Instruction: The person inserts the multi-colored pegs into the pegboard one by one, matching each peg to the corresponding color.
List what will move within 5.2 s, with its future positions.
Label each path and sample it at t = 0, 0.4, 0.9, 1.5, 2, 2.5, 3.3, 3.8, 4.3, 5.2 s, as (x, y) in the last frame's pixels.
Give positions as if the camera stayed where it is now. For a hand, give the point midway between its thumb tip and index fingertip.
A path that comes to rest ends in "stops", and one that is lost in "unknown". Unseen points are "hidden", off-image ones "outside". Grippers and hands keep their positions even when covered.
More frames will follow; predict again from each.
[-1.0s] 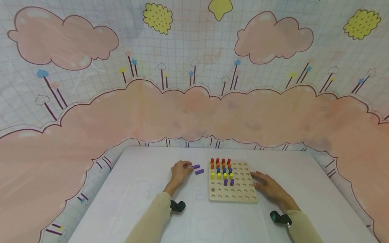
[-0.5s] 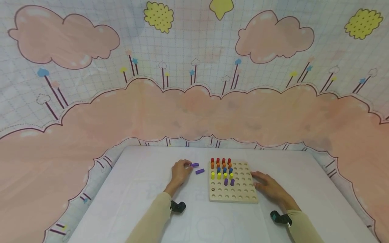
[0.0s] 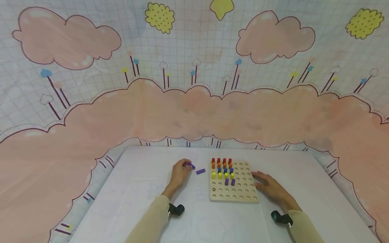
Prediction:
purple peg: (191, 165) (190, 166) (192, 168) (200, 174) (209, 176) (218, 178) (220, 179) (221, 182) stops
left hand: (188, 164) (187, 163) (189, 165) (198, 173) (208, 176) (215, 178) (218, 179) (218, 180) (206, 171) (197, 170)

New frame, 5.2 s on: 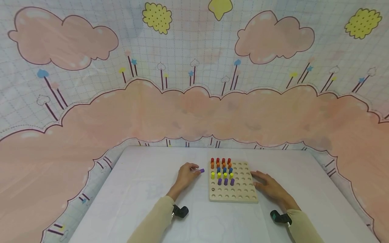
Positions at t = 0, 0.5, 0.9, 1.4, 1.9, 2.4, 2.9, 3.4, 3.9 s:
purple peg: (201, 171) (199, 172) (197, 170) (197, 171) (201, 175) (207, 178) (210, 180) stops
left hand: (196, 170) (195, 173) (193, 171) (193, 171) (198, 175) (204, 178) (207, 180) (210, 181) (210, 182)

